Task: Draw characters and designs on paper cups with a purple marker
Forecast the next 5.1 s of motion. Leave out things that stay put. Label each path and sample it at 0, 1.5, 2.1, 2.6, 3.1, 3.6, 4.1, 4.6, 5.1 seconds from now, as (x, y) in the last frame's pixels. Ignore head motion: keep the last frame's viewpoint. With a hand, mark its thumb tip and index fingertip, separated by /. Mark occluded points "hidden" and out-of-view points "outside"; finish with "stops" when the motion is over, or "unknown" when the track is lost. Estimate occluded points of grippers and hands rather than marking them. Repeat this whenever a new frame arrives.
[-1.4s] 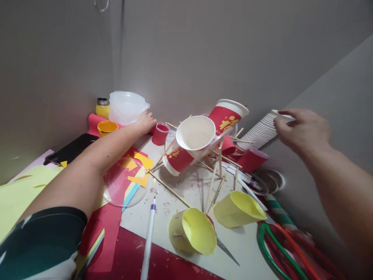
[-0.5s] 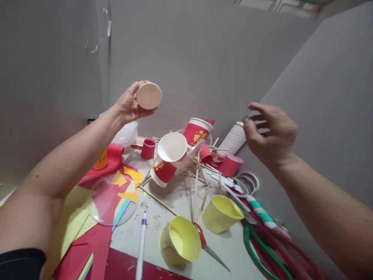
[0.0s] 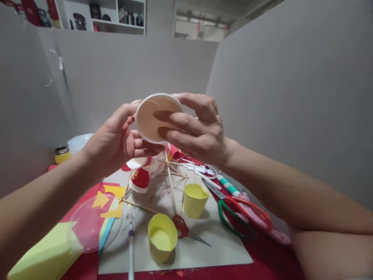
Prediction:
red paper cup with gold print: (159, 118) (205, 123) (205, 123) (205, 123) (205, 123) (205, 123) (205, 123) (205, 123) hidden
yellow paper cup with purple drawings: (162, 237) (162, 237) (162, 237) (157, 231) (159, 234) (165, 234) (176, 208) (168, 215) (172, 222)
right hand: (165, 131)/(154, 136) (223, 114)/(227, 103) (212, 220)/(211, 197) (193, 230)/(182, 209) (187, 250)/(172, 220) (181, 243)/(178, 246) (194, 226)/(196, 227) (192, 235)/(184, 221) (188, 231)/(185, 237)

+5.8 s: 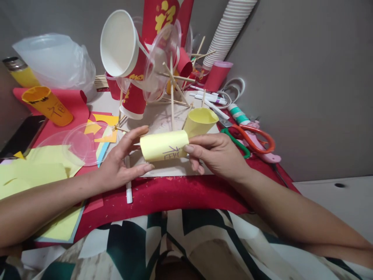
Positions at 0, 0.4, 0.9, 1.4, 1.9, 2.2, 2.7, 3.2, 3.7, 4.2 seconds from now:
yellow paper cup with purple drawings: (165, 146) (163, 146) (165, 154) (164, 151) (160, 152) (159, 155) (148, 145) (147, 144) (147, 138) (145, 138)
left hand: (150, 167)/(149, 128) (153, 167)/(152, 133) (153, 168)/(155, 135) (152, 176)/(156, 140) (156, 174)/(155, 135) (158, 184)/(160, 136) (157, 174)/(151, 137) (156, 171)/(149, 129) (155, 167)/(146, 131) (151, 168)/(144, 143)
right hand: (179, 154)/(177, 151) (182, 154)/(175, 148) (176, 159)/(181, 156) (176, 155)/(179, 152) (179, 163)/(176, 164) (179, 165)/(174, 166) (178, 160)/(176, 128) (175, 162)/(173, 130) (177, 165)/(173, 146) (166, 189)/(160, 186)

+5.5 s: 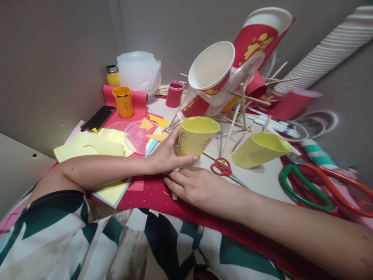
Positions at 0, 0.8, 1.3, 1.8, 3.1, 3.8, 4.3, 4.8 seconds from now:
yellow paper cup with purple drawings: (196, 136) (197, 136) (201, 141) (202, 144) (224, 139) (225, 144) (228, 147) (225, 144)
purple marker with white barrel: (174, 192) hidden hidden outside (303, 160) (297, 161) (294, 163) (292, 160)
left hand: (202, 161)/(193, 128) (206, 159)/(198, 126) (203, 165)/(200, 131) (203, 167)/(201, 133) (203, 159)/(197, 125) (200, 161)/(205, 128) (202, 150)/(201, 122) (200, 166)/(205, 131)

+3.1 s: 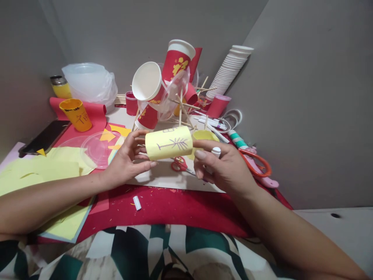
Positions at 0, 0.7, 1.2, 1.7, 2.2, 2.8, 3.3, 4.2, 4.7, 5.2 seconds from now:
yellow paper cup with purple drawings: (169, 144) (171, 148) (173, 150) (170, 148) (172, 155) (171, 150) (169, 153) (157, 155) (155, 156) (158, 154)
purple marker with white barrel: (215, 153) (213, 154) (212, 156) (210, 154) (213, 156) (212, 153) (211, 152) (215, 156) (209, 151) (201, 156)
left hand: (158, 164)/(149, 135) (156, 167)/(153, 137) (153, 158)/(152, 131) (157, 171)/(155, 139) (156, 156)/(159, 144) (160, 164)/(158, 143) (163, 172)/(161, 147) (160, 177)/(160, 148) (161, 175)/(159, 154) (158, 176)/(160, 146)
right hand: (192, 151)/(180, 146) (186, 151)/(175, 147) (184, 157)/(177, 154) (184, 154)/(179, 157) (185, 157)/(183, 165) (185, 154)/(187, 153) (187, 151)/(180, 146) (191, 153)/(181, 139) (199, 138)/(185, 139) (199, 140)/(180, 149)

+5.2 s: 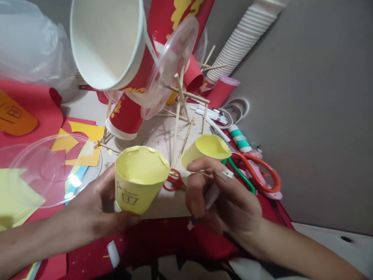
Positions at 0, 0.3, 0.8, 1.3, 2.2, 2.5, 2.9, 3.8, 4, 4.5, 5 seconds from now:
yellow paper cup with purple drawings: (140, 179) (140, 181) (141, 182) (148, 195) (156, 185) (159, 186) (154, 178) (152, 197) (156, 194) (169, 188) hidden
purple marker with white barrel: (211, 197) (212, 209) (213, 213) (210, 202) (223, 192) (228, 198) (225, 195) (208, 234) (201, 227) (203, 228) (234, 272)
left hand: (140, 225)/(144, 162) (145, 227)/(147, 168) (141, 230)/(148, 171) (149, 240)/(153, 174) (124, 199)/(147, 183) (131, 198)/(145, 168) (126, 194)/(140, 166) unknown
right hand: (209, 170)/(174, 171) (209, 185)/(181, 176) (201, 195)/(175, 163) (181, 210)/(158, 173) (187, 202)/(174, 173) (189, 208)/(179, 189) (188, 209)/(170, 166) (173, 223)/(167, 228) (173, 220)/(167, 222) (173, 220)/(163, 218) (183, 221)/(178, 213)

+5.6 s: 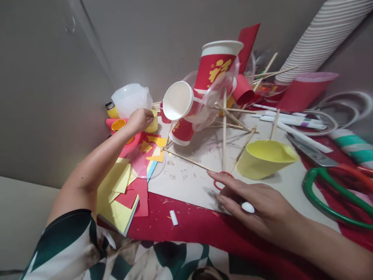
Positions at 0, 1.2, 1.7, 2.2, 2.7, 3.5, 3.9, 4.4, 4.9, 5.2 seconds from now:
plain yellow paper cup: (265, 159) (265, 159) (265, 159) (265, 159) (265, 159) (250, 165) (226, 208) (213, 209) (207, 212) (211, 209)
purple marker with white barrel: (247, 207) (242, 206) (240, 206) (247, 207) (246, 214) hidden (289, 186) (271, 191) (252, 192) (253, 187)
left hand: (152, 119)/(155, 120) (123, 131)/(122, 133) (122, 123)/(123, 124) unknown
right hand: (222, 193)/(206, 173) (218, 193)/(203, 181) (217, 195)/(201, 181) (221, 195)/(207, 181) (224, 201)/(207, 189) (281, 262)/(249, 206) (242, 186)/(227, 178) (229, 193)/(233, 201) (214, 193)/(222, 202) (218, 188)/(215, 190)

